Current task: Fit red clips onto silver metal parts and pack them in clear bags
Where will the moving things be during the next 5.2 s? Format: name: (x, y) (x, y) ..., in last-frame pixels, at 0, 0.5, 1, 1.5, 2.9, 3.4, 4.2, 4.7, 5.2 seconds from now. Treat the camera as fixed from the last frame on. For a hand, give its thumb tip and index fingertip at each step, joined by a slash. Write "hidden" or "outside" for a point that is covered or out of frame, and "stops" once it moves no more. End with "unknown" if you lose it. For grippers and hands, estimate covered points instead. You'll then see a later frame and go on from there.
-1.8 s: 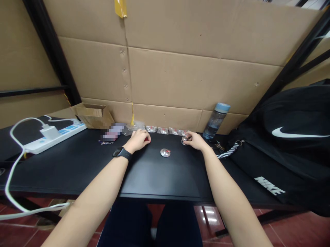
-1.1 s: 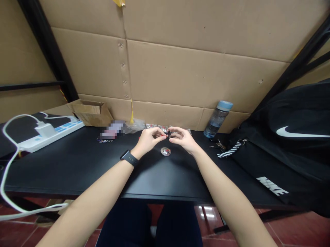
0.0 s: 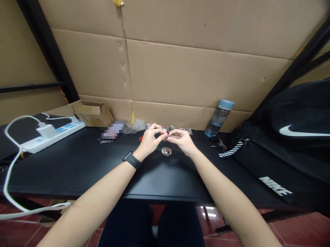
round silver metal disc: (168, 134) (168, 136) (170, 135) (164, 140) (165, 136) (165, 137) (173, 130) (178, 133) (185, 143)
silver metal disc with red clip: (167, 152) (167, 152) (167, 152) (167, 152) (166, 136) (166, 137) (174, 132) (179, 134) (185, 145)
small red clip: (166, 132) (165, 135) (164, 138) (163, 140) hidden hidden (170, 133) (174, 136) hidden
small clear plastic bag: hidden hidden hidden hidden hidden hidden (143, 122) (169, 147) (169, 143)
left hand: (167, 134)/(167, 135) (167, 136)/(167, 137) (170, 140)/(171, 135) (163, 141)/(164, 141) (164, 136)/(164, 137) (164, 138)/(164, 139) (142, 126)/(143, 126) (170, 153)/(172, 153) (173, 160)/(177, 154)
right hand: (169, 139)/(169, 136) (168, 138)/(165, 140) (170, 140)/(169, 141) (168, 145)/(166, 140) (168, 135)/(168, 135) (166, 141)/(164, 133) (172, 136)/(174, 127) (176, 139)/(178, 130) (182, 152)/(182, 146)

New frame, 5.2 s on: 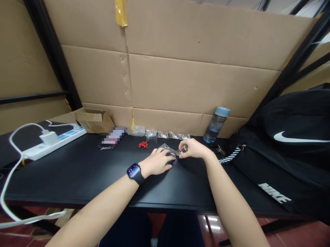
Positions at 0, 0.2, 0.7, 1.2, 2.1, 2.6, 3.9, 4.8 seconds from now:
round silver metal disc: (183, 150) (181, 152) (175, 155) hidden hidden hidden hidden hidden
silver metal disc with red clip: (184, 151) (182, 154) (176, 156) hidden hidden hidden hidden hidden
small clear plastic bag: (168, 150) (168, 151) (168, 151) (172, 155) (166, 146) (167, 151) (169, 135) hidden
small clear plastic bag: hidden hidden hidden hidden hidden hidden (152, 137) (164, 144)
left hand: (172, 166)/(176, 160) (171, 166)/(177, 160) (170, 168)/(178, 163) (168, 168)/(176, 162) (160, 150)/(160, 143) (164, 155)/(165, 150) (167, 161)/(167, 158) (158, 138)/(159, 135)
right hand: (180, 158)/(180, 152) (180, 162)/(181, 157) (178, 159)/(174, 156) (170, 153)/(173, 147) (173, 147)/(174, 150) (172, 154)/(167, 149) (175, 134)/(172, 134) (186, 153)/(182, 143)

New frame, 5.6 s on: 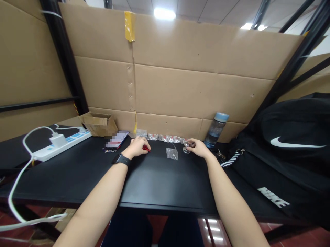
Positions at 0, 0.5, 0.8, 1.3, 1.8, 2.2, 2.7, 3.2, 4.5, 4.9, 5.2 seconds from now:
small clear plastic bag: (172, 154) (172, 154) (172, 154) (172, 154) (172, 154) (172, 154) (176, 152) (180, 151) (180, 151) (170, 153) (170, 153)
round silver metal disc: (188, 143) (184, 141) (168, 142) (167, 142) (167, 143) (167, 143) (164, 150) (162, 157) stops
small red clip: hidden (159, 141) (165, 143) (165, 142) (165, 143) (165, 146) (164, 151) (164, 155) stops
round silver metal disc: (186, 150) (186, 150) hidden hidden hidden hidden hidden hidden (184, 144) (186, 140) (185, 140)
left hand: (147, 151)/(150, 150) (160, 141)/(160, 141) (165, 144)/(166, 143) (164, 144)/(165, 143) (164, 143)/(165, 143) (165, 144)/(165, 145) (163, 145)/(166, 141) (164, 155)/(164, 157) (152, 151)/(155, 148) (152, 150)/(156, 148) (153, 151)/(153, 152)
right hand: (188, 149)/(186, 142) (180, 145)/(180, 136) (170, 150)/(168, 139) (166, 149)/(166, 139) (168, 144)/(166, 148) (167, 145)/(166, 147) (168, 151)/(168, 153) (183, 143)/(181, 141) (182, 146)/(179, 145) (183, 142)/(182, 137) (183, 141)/(182, 136)

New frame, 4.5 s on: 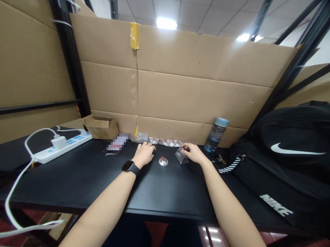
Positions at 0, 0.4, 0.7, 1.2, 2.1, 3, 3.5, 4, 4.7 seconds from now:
small clear plastic bag: (181, 156) (172, 161) stops
round silver metal disc: (163, 162) (163, 162) (163, 162) (163, 162) (163, 162) (163, 162) (163, 162) (161, 154) (165, 149)
small red clip: (163, 158) (163, 158) (163, 158) (163, 158) hidden hidden hidden (163, 159) (168, 152)
round silver metal disc: (185, 148) (187, 145) (186, 144) (181, 143) (168, 147) (168, 145) (170, 151) (160, 147) (162, 144)
small red clip: hidden (155, 152) (156, 154) (162, 146) (166, 146) (167, 144) (163, 144) (159, 144) (158, 143)
left hand: (153, 155)/(155, 152) (153, 154)/(157, 151) (154, 155)/(154, 156) (162, 147)/(163, 147) (166, 148)/(168, 148) (166, 144)/(168, 142) (171, 151)/(171, 152) (158, 144)/(161, 146) (159, 143)/(160, 145)
right hand: (183, 150)/(180, 149) (184, 146)/(183, 142) (184, 146)/(183, 141) (177, 145)/(180, 139) (168, 152)/(169, 146) (172, 148)/(170, 150) (172, 149)/(172, 151) (166, 157)/(163, 153) (168, 150)/(167, 152)

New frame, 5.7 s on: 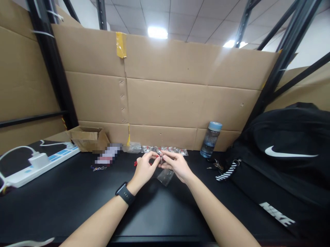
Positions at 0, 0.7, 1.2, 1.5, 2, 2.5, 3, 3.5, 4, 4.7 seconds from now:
small clear plastic bag: (166, 177) (166, 177) (165, 173) (164, 174) (168, 170) (169, 171) (168, 169) (166, 167) (166, 168) (166, 165)
round silver metal disc: (162, 159) (163, 157) (173, 167) (173, 172) (178, 172) (180, 173) (180, 172) (178, 170) stops
small red clip: hidden hidden (172, 171) (171, 177) (176, 176) hidden hidden hidden hidden hidden
round silver metal disc: (160, 158) (162, 156) (173, 165) (174, 170) (178, 171) (181, 171) (181, 170) (179, 169) stops
left hand: (159, 158)/(160, 158) (161, 160)/(161, 160) (163, 171)/(164, 164) (158, 171)/(163, 163) (167, 190)/(175, 181) (167, 188)/(175, 178) (167, 189)/(176, 179) (168, 189)/(174, 179) (169, 188)/(173, 178) (170, 188)/(176, 177)
right hand: (164, 157)/(161, 151) (162, 161)/(160, 150) (176, 176)/(168, 163) (171, 181)/(165, 170) (178, 184)/(177, 172) (180, 183)/(179, 173) (179, 183)/(179, 173) (176, 180)/(178, 171) (174, 179)/(175, 169) (173, 180)/(174, 173)

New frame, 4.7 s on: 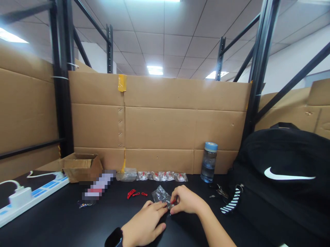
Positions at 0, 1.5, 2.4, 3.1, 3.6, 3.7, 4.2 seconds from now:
round silver metal disc: (174, 203) (170, 203) (161, 193) stops
round silver metal disc: (174, 201) (171, 201) (162, 193) stops
left hand: (166, 229)/(173, 212) (165, 230)/(174, 216) (157, 225)/(168, 219) (150, 217)/(162, 221) (156, 202)/(157, 202) (155, 198)/(156, 199) (153, 198)/(155, 187)
right hand: (170, 216)/(172, 206) (170, 207)/(168, 202) (165, 200)/(161, 189) (162, 200)/(164, 194) (171, 203)/(167, 198) (170, 204)/(165, 197) (165, 193)/(166, 200)

